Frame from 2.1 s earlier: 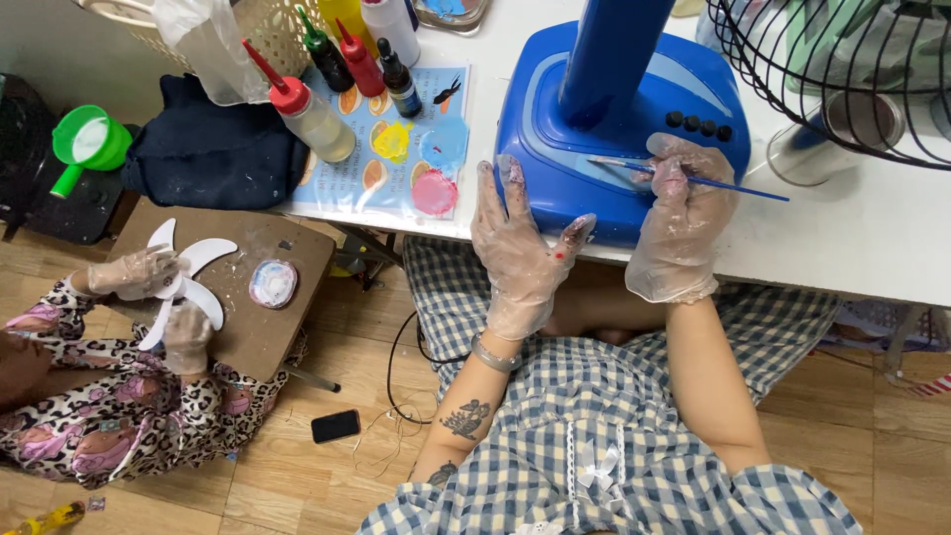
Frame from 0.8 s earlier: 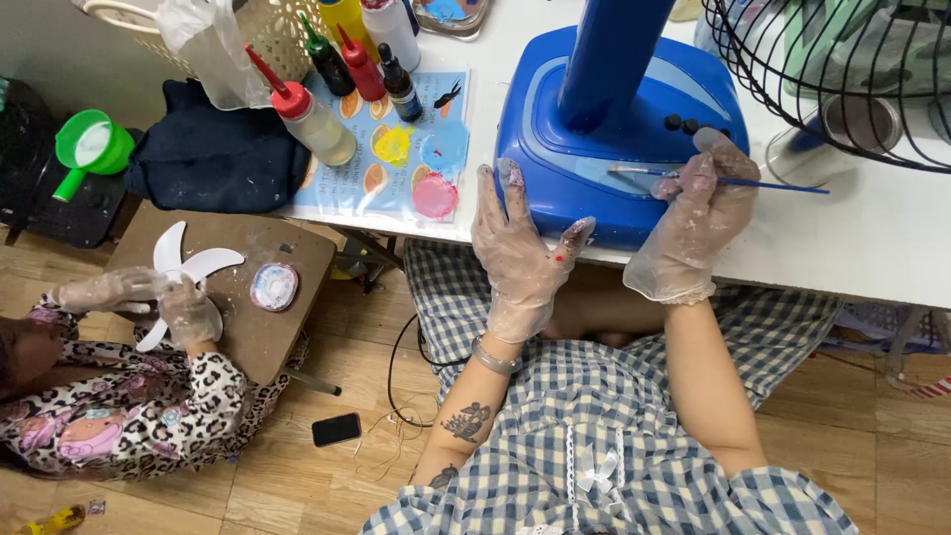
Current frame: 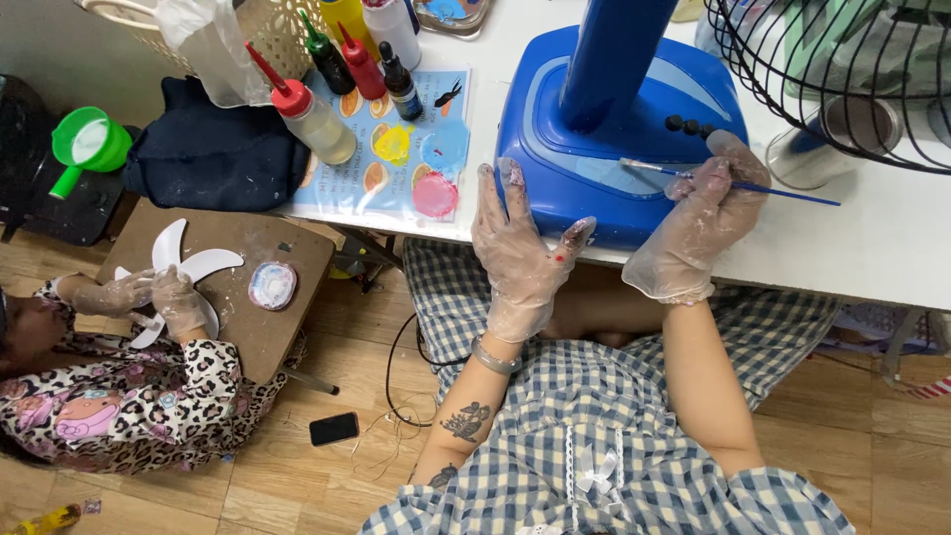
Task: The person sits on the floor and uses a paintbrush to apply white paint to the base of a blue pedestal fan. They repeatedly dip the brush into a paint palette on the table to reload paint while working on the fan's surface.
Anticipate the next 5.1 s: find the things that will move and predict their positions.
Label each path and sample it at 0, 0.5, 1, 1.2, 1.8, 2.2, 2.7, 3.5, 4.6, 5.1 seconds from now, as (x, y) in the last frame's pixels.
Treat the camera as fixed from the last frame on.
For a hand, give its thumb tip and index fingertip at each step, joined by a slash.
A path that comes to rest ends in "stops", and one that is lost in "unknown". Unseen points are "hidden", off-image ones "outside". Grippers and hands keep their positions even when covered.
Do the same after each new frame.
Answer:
thin blue paintbrush: (730, 183) (688, 171) (685, 172) (692, 174) (716, 195) (708, 189) (725, 192) (678, 318) (623, 318) (580, 319)
left hand: (597, 227)/(509, 163) (595, 226)/(510, 165) (596, 228)/(508, 165) (597, 227)/(508, 164) (596, 228)/(509, 163) (593, 230)/(509, 166) (597, 232)/(510, 165) (594, 332)/(590, 289) (585, 298)/(566, 296) (501, 318)/(515, 297)
right hand: (717, 167)/(713, 146) (668, 153)/(666, 136) (667, 152)/(662, 136) (679, 153)/(675, 140) (702, 171)/(692, 150) (700, 167)/(688, 145) (717, 171)/(709, 147) (685, 318)/(650, 306) (613, 323)/(607, 335) (585, 417)/(584, 389)

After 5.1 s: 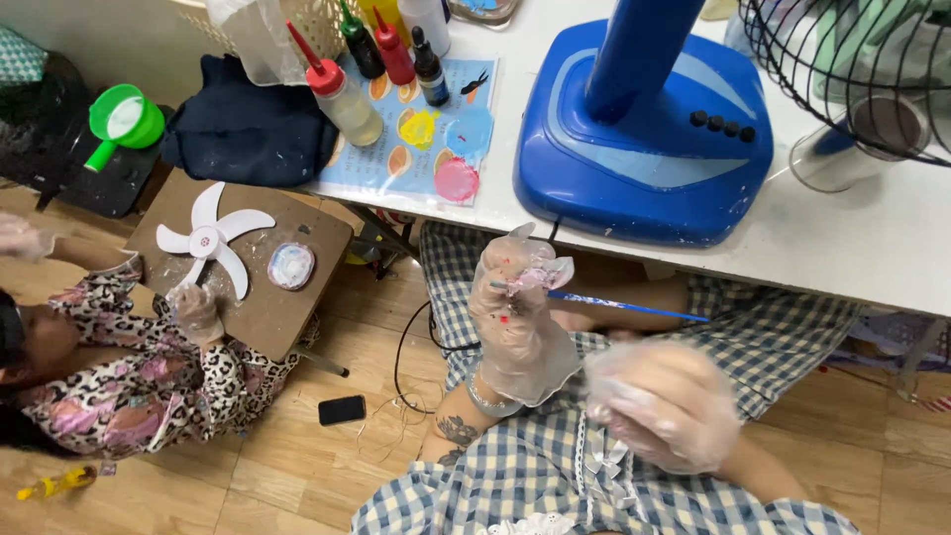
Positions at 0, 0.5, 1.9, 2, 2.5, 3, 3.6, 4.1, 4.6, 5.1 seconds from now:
thin blue paintbrush: (602, 302) (573, 313) (591, 306) (590, 306) (579, 304) (566, 299) (552, 297) (622, 310) (496, 134) (490, 127)
left hand: (524, 297)/(538, 277) (545, 304)/(562, 297) (605, 349)/(590, 301) (602, 340)/(584, 300) (567, 271)/(571, 248) (551, 276)/(554, 257) (536, 259)/(534, 268) (593, 278)/(594, 271) (575, 258)/(560, 234) (587, 258)/(567, 215)
right hand: (601, 400)/(601, 372) (611, 345)/(609, 326) (604, 316)/(610, 334) (589, 317)/(588, 328) (653, 354)/(701, 337) (726, 504)/(639, 485) (738, 442)/(735, 427) (589, 296)/(582, 294) (473, 137)/(476, 127) (477, 124)/(483, 141)

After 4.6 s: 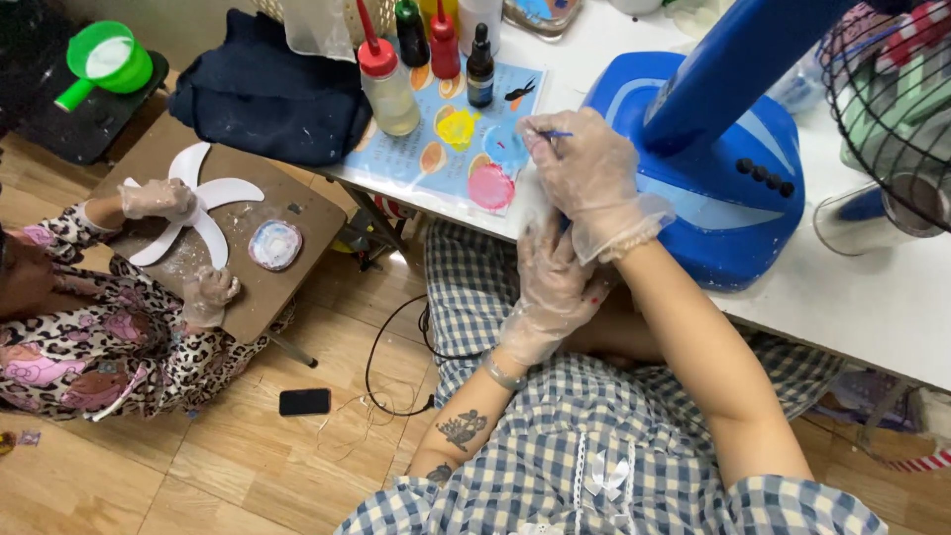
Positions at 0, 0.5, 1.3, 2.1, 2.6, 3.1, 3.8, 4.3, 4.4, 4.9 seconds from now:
thin blue paintbrush: (550, 135) (545, 128) (562, 142) outside (798, 209) (612, 201) (535, 113) (532, 111) (530, 116) (546, 107)
left hand: (607, 273)/(598, 246) (612, 273)/(603, 228) (612, 282)/(603, 232) (626, 263)/(616, 216) (628, 260)/(610, 214) (608, 271)/(600, 224) (609, 273)/(601, 236) stops
right hand: (527, 134)/(529, 125) (535, 122)/(533, 140) (542, 139)/(539, 155) outside outside (601, 190)/(584, 182) (526, 114)/(523, 113) (525, 109)/(523, 113) (523, 111)/(520, 119) (538, 102)/(547, 128)

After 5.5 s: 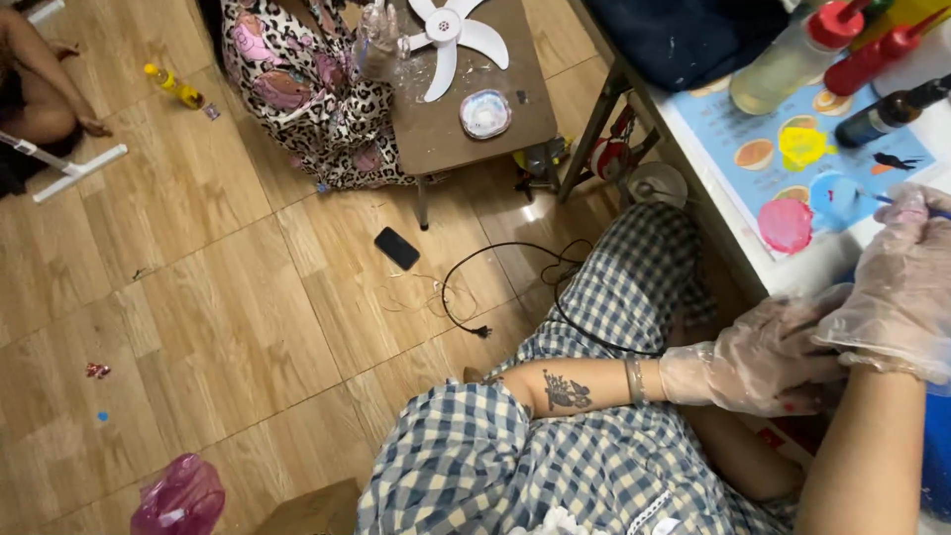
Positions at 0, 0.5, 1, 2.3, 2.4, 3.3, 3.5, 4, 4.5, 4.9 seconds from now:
thin blue paintbrush: (929, 210) (932, 199) (946, 204) outside outside (940, 210) outside (930, 207) (943, 210) outside
left hand: (829, 409)/(858, 366) (835, 407)/(865, 362) (823, 407)/(852, 348) (820, 397)/(848, 348) (818, 397)/(846, 348) (814, 394)/(844, 349) (818, 398)/(847, 345) (809, 391)/(839, 346) (807, 391)/(840, 345) (823, 391)/(836, 350)
right hand: (918, 201)/(896, 199) (941, 198)/(920, 189) (947, 202)/(907, 215) (928, 205)/(906, 208) (934, 207)/(915, 216) (931, 200)/(929, 212) outside/(943, 226) (922, 195)/(912, 215) (932, 197)/(906, 216) (934, 172)/(912, 197)

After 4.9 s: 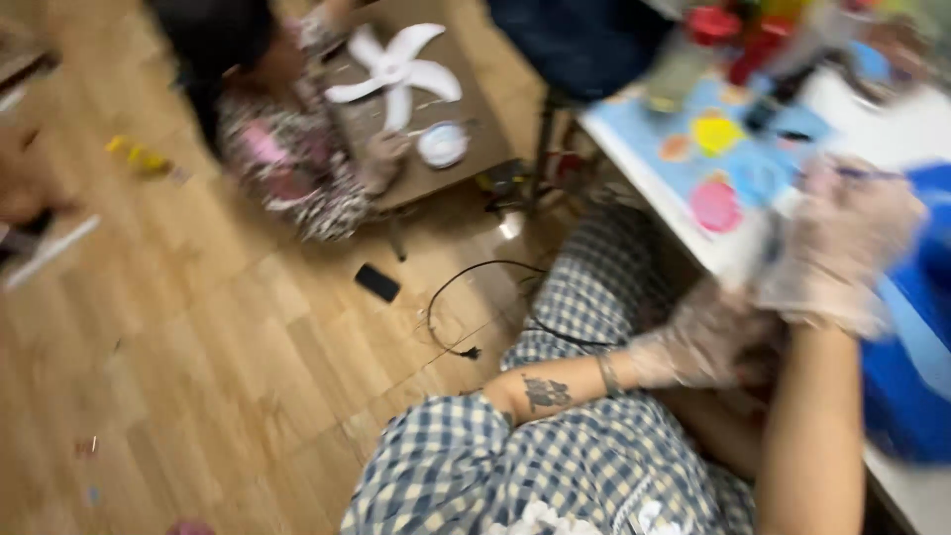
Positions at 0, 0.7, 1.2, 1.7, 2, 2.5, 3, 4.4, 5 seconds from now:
thin blue paintbrush: (844, 172) (831, 200) (848, 199) (841, 205) (842, 206) (854, 200) (838, 214) (845, 198) (922, 290)
left hand: (765, 368)/(770, 328) (770, 383)/(785, 330) (772, 383)/(790, 326) (773, 385)/(791, 327) (772, 387)/(793, 329) (763, 385)/(778, 330) (759, 380)/(777, 333) (759, 377)/(775, 325) (766, 374)/(786, 323)
right hand: (816, 163)/(806, 186) (836, 191)/(816, 193) (829, 192)/(807, 194) (826, 196)/(812, 197) (829, 198)/(812, 197) (827, 191)/(811, 193) (821, 204)/(810, 204) (816, 194)/(793, 203) (906, 272)/(886, 255)

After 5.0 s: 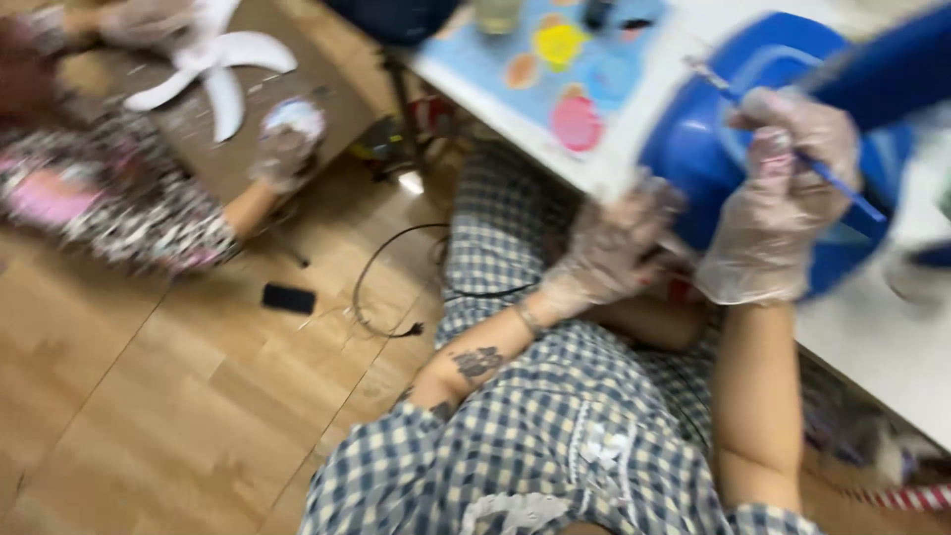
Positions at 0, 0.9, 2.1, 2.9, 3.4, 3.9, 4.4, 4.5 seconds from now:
thin blue paintbrush: (788, 141) (860, 247) (875, 240) (841, 226) (848, 233) (853, 231) (842, 224) (842, 224)
left hand: (676, 257)/(678, 202) (670, 245)/(703, 256) (673, 251)/(714, 261) (666, 253)/(711, 266) (667, 257)/(708, 268) (664, 245)/(700, 257) stops
right hand: (768, 130)/(746, 110) (856, 218)/(824, 205) (878, 210)/(839, 198) (872, 218)/(829, 207) (856, 207)/(812, 204) (870, 200)/(820, 192) (863, 201)/(824, 204) (859, 199)/(818, 202)

